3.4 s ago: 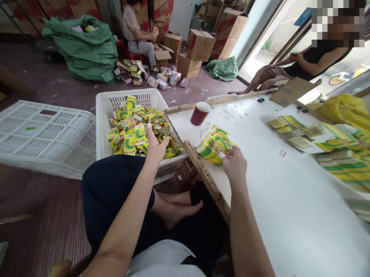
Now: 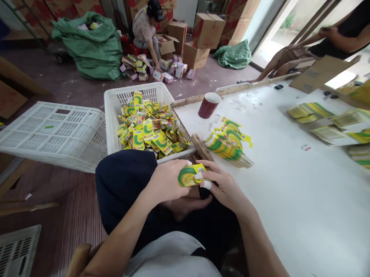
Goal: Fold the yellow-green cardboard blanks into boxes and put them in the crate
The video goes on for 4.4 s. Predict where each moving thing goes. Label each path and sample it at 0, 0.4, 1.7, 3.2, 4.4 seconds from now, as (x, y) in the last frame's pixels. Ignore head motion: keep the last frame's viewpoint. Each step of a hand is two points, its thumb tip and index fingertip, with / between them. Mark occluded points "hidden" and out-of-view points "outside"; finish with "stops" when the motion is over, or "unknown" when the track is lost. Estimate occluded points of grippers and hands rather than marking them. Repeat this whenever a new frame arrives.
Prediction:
yellow-green cardboard box: hidden hidden hidden (232, 136) (187, 166)
left hand: (188, 185)/(191, 168) (190, 180)/(186, 158) (192, 166)/(185, 160) (184, 138)/(177, 133) (186, 157)/(184, 158)
right hand: (198, 181)/(194, 179) (200, 178)/(196, 174) (198, 178)/(205, 160) (239, 150)/(241, 146) (202, 170)/(198, 171)

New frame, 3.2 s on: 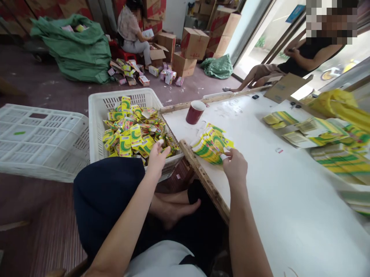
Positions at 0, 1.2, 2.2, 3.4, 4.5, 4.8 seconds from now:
yellow-green cardboard box: (216, 143) (174, 174) (185, 186) (174, 179) (141, 125) hidden
left hand: (171, 146)/(165, 141) (172, 166)/(171, 166) (181, 197)/(186, 179) (176, 179)/(163, 166) (148, 121)/(140, 118) (159, 142)/(154, 140)
right hand: (223, 156)/(225, 152) (188, 178)/(184, 179) (189, 177)/(176, 167) (184, 185)/(179, 180) (219, 154)/(225, 147) (221, 157)/(223, 150)

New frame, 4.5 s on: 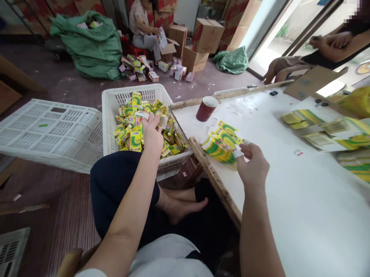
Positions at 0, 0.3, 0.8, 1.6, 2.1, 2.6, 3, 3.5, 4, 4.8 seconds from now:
yellow-green cardboard box: (227, 143) (226, 142) (177, 160) (185, 163) (189, 178) (185, 177) (181, 174) (182, 176) (188, 174) hidden
left hand: (159, 116)/(150, 112) (168, 137)/(163, 135) (177, 156)/(185, 153) (177, 163)/(172, 152) (188, 189)/(188, 170) (186, 188)/(185, 167) (178, 183)/(179, 169) (179, 187)/(181, 171) (185, 186)/(184, 170) (152, 145)/(160, 131)
right hand: (231, 152)/(237, 145) (232, 155)/(235, 148) (187, 172)/(189, 173) (204, 170)/(195, 169) (198, 175)/(200, 158) (185, 180)/(180, 165) (191, 180)/(184, 167) (194, 183)/(185, 176) (193, 182)/(193, 167) (183, 174)/(179, 166)

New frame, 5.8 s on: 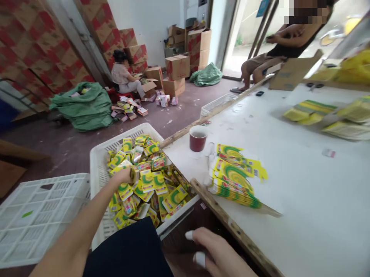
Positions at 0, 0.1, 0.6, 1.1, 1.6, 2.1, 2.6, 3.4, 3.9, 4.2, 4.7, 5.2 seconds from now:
small bunch of yellow-green cardboard blanks: (237, 158) (237, 158) (236, 155) (238, 157) (238, 157) (238, 157) (237, 156) (271, 145) (246, 161) (250, 160) (272, 156) (248, 162)
right hand: (202, 259)/(187, 247) (220, 270)/(206, 265) (252, 168)/(245, 151) (255, 168)/(251, 163) (269, 193)/(252, 193) (255, 162)/(256, 148) (238, 159)/(238, 155) (266, 151)/(267, 146) (246, 161)/(249, 156) (247, 167)/(248, 163) (278, 161)/(272, 154) (251, 163)/(242, 158)

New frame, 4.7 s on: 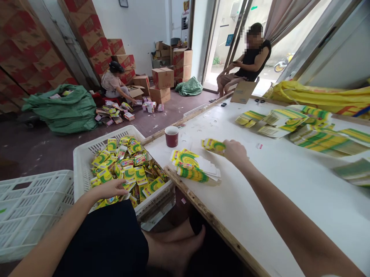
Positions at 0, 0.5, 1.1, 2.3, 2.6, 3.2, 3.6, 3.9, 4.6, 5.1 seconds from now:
small bunch of yellow-green cardboard blanks: (216, 147) (198, 150) (192, 160) hidden hidden hidden hidden hidden hidden hidden
yellow-green cardboard box: hidden hidden hidden (192, 166) (194, 165) (197, 168) (182, 169) (145, 210) (150, 231) (163, 210)
left hand: (131, 192)/(129, 186) (140, 185)/(138, 175) (193, 169)/(199, 176) unknown
right hand: (224, 152)/(222, 148) (204, 153)/(200, 150) (192, 159)/(188, 155) (209, 177)/(203, 168) (205, 178)/(205, 167) (205, 174)/(205, 167) (201, 181)/(200, 175) (165, 223)/(166, 215) (156, 263)/(163, 241) (188, 215)/(180, 218)

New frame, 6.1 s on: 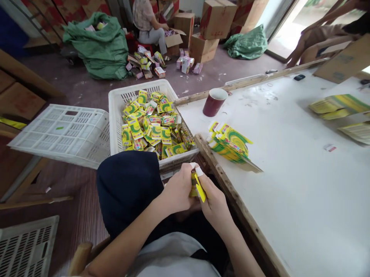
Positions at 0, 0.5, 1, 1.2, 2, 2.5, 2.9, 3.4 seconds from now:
yellow-green cardboard box: (198, 185) (194, 182) (196, 178) (196, 172) hidden hidden hidden hidden
yellow-green cardboard box: (234, 137) (234, 137) (234, 137) (234, 137) (240, 139) (171, 170) (190, 170) (201, 180)
left hand: (193, 196)/(198, 170) (194, 193)/(191, 172) (196, 187)/(188, 162) (187, 170)/(180, 165) (178, 161)/(175, 157) (163, 156)/(176, 164) (176, 161)/(181, 160) (202, 195)/(199, 171)
right hand: (197, 187)/(193, 166) (201, 191)/(195, 176) (201, 186)/(204, 174) (201, 182)/(209, 167) (243, 153)/(255, 143) (180, 190)/(182, 173) (209, 178)/(205, 176) (209, 176)/(217, 157)

